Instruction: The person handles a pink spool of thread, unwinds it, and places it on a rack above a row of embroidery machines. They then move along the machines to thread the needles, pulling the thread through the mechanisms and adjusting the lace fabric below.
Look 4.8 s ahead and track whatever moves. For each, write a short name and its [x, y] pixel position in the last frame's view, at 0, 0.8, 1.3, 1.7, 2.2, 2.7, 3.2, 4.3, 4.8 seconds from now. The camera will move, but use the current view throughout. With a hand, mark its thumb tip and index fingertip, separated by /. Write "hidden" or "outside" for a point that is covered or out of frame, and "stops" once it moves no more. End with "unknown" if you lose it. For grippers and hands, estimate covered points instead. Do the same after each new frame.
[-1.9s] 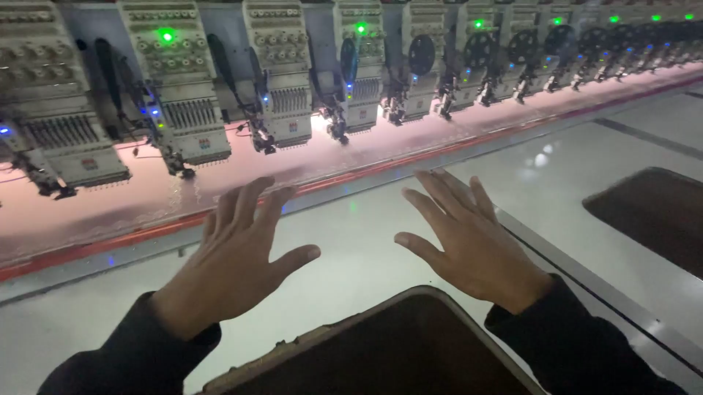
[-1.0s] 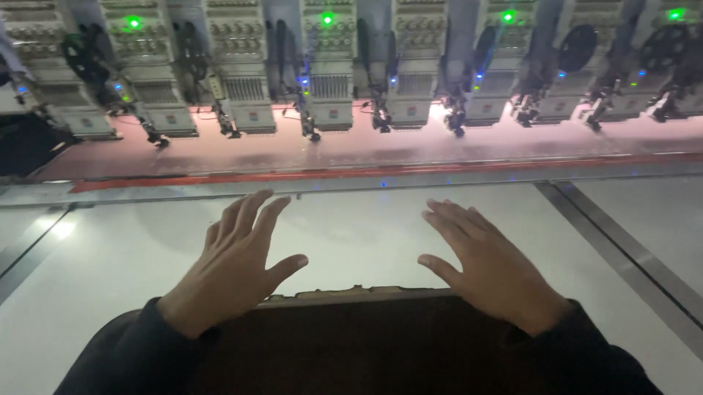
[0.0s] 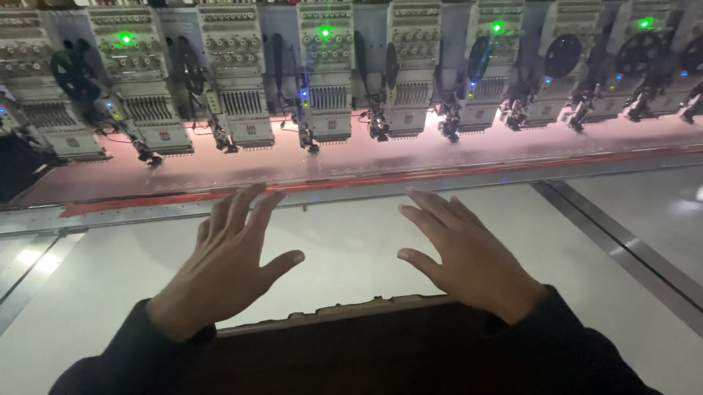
left hand: [300, 257]/[280, 193] [421, 268]/[424, 208] [533, 301]/[535, 227] [683, 353]/outside outside outside unknown
right hand: [402, 255]/[403, 208] [534, 281]/[527, 221] [693, 334]/[693, 265] outside outside outside unknown

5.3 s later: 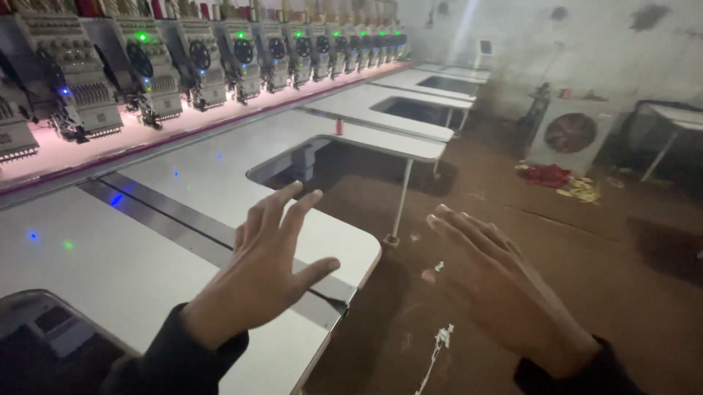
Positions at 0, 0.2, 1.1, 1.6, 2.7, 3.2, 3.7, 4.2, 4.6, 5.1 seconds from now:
pink thread spool: [339, 126] [339, 126] [339, 126] [339, 126] [287, 156] [245, 113] [224, 108] [257, 125] [274, 123] [277, 120]
left hand: [336, 265]/[318, 196] [313, 264]/[291, 200] [298, 161]/[280, 136] [297, 136]/[283, 120] [270, 117]/[256, 111] [251, 123]/[231, 116] [223, 113]/[214, 117] [237, 119]/[239, 124] [257, 136]/[262, 141] [263, 109]/[266, 115]
right hand: [430, 279]/[434, 222] [393, 272]/[390, 221] [333, 162]/[326, 135] [323, 138]/[317, 123] [291, 155]/[282, 154] [252, 114]/[237, 107] [231, 104]/[220, 102] [258, 124]/[262, 124] [277, 119]/[269, 127] [276, 115]/[269, 122]

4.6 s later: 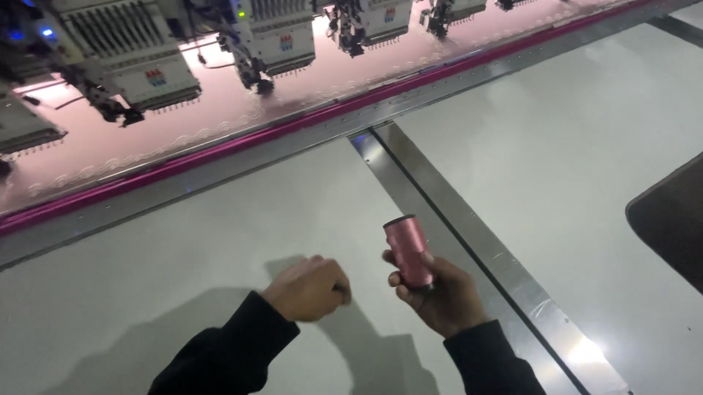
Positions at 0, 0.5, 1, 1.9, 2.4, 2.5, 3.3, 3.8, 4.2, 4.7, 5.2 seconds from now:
pink thread spool: [410, 252] [421, 246] [428, 235] [448, 229] [448, 231] [431, 238] [424, 241] [462, 236] [520, 224] [444, 248] [442, 248]
left hand: [334, 296]/[346, 306] [390, 205]/[398, 208] [407, 201]/[409, 207] [389, 193]/[385, 196] [379, 194]/[378, 199] [375, 193]/[375, 197] [404, 215]/[409, 214] [395, 209]/[395, 204] [402, 210]/[402, 202] [410, 225]/[416, 220] [431, 220]/[428, 223]
right hand: [423, 256]/[393, 250] [429, 228]/[398, 235] [444, 202]/[413, 234] [427, 236]/[439, 219] [428, 237]/[441, 220] [419, 258]/[422, 234] [439, 219]/[411, 238] [449, 233]/[467, 218] [514, 225]/[534, 203] [464, 228]/[436, 243] [461, 225]/[431, 247]

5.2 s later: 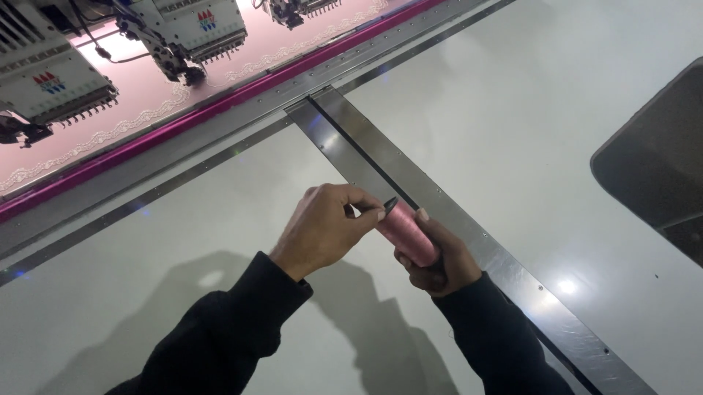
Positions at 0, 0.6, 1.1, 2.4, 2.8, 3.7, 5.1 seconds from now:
pink thread spool: [408, 234] [404, 236] [408, 234] [412, 241] [411, 257] [400, 255] [430, 262]
left hand: [384, 210]/[383, 212] [376, 219]/[371, 220] [373, 209]/[367, 212] [382, 220]/[375, 227] [352, 199]/[346, 205] [368, 227]/[364, 227] [405, 230]/[399, 228]
right hand: [422, 208]/[394, 235] [410, 210]/[393, 244] [415, 212]/[396, 241] [415, 221]/[399, 246] [418, 237]/[400, 258] [406, 235]/[388, 252] [442, 240]/[411, 254]

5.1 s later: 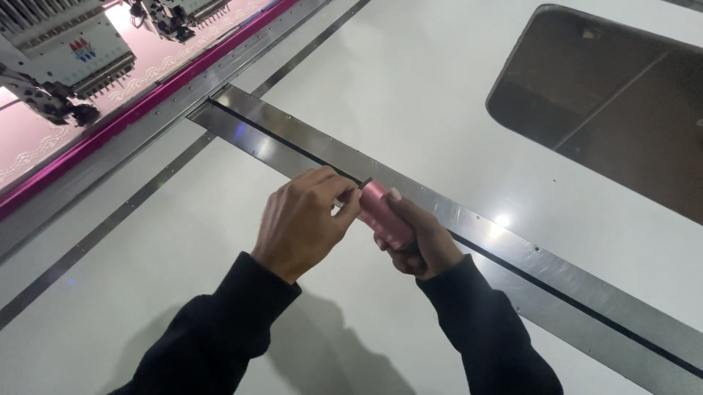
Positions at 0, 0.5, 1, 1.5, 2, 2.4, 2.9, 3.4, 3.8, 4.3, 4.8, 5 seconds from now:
pink thread spool: [386, 216] [381, 221] [379, 225] [378, 232] [380, 229] [376, 233] [373, 235] [371, 227] [371, 226] [371, 230] [368, 221] [360, 221]
left hand: [357, 194]/[351, 195] [350, 197]/[347, 196] [344, 206]/[341, 203] [343, 218]/[340, 215] [342, 209]/[341, 205] [340, 217]/[335, 213] [340, 219]/[332, 219] [335, 208]/[331, 211] [335, 204]/[331, 210] [340, 219]/[331, 218] [341, 207]/[334, 210] [324, 193]/[328, 206]
right hand: [390, 193]/[368, 216] [389, 193]/[362, 223] [385, 197]/[360, 229] [380, 209]/[362, 235] [382, 202]/[360, 228] [376, 209]/[356, 230] [370, 211]/[356, 234] [373, 202]/[356, 226] [370, 201]/[355, 229] [368, 208]/[355, 237] [370, 196]/[351, 224] [361, 198]/[345, 229]

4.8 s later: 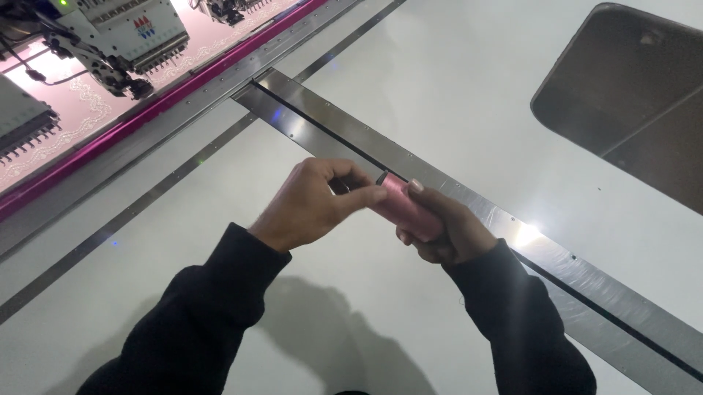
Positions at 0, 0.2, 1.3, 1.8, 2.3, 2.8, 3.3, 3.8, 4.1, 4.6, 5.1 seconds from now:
pink thread spool: [406, 208] [399, 207] [378, 176] [279, 130] outside outside hidden hidden hidden hidden hidden
left hand: [384, 190]/[375, 194] [368, 176]/[369, 190] [265, 180]/[287, 192] [27, 180]/[65, 182] outside outside unknown
right hand: [411, 183]/[388, 211] [403, 185]/[381, 215] [373, 158]/[375, 151] [288, 102]/[292, 113] [22, 132]/[12, 168] outside outside outside outside outside outside

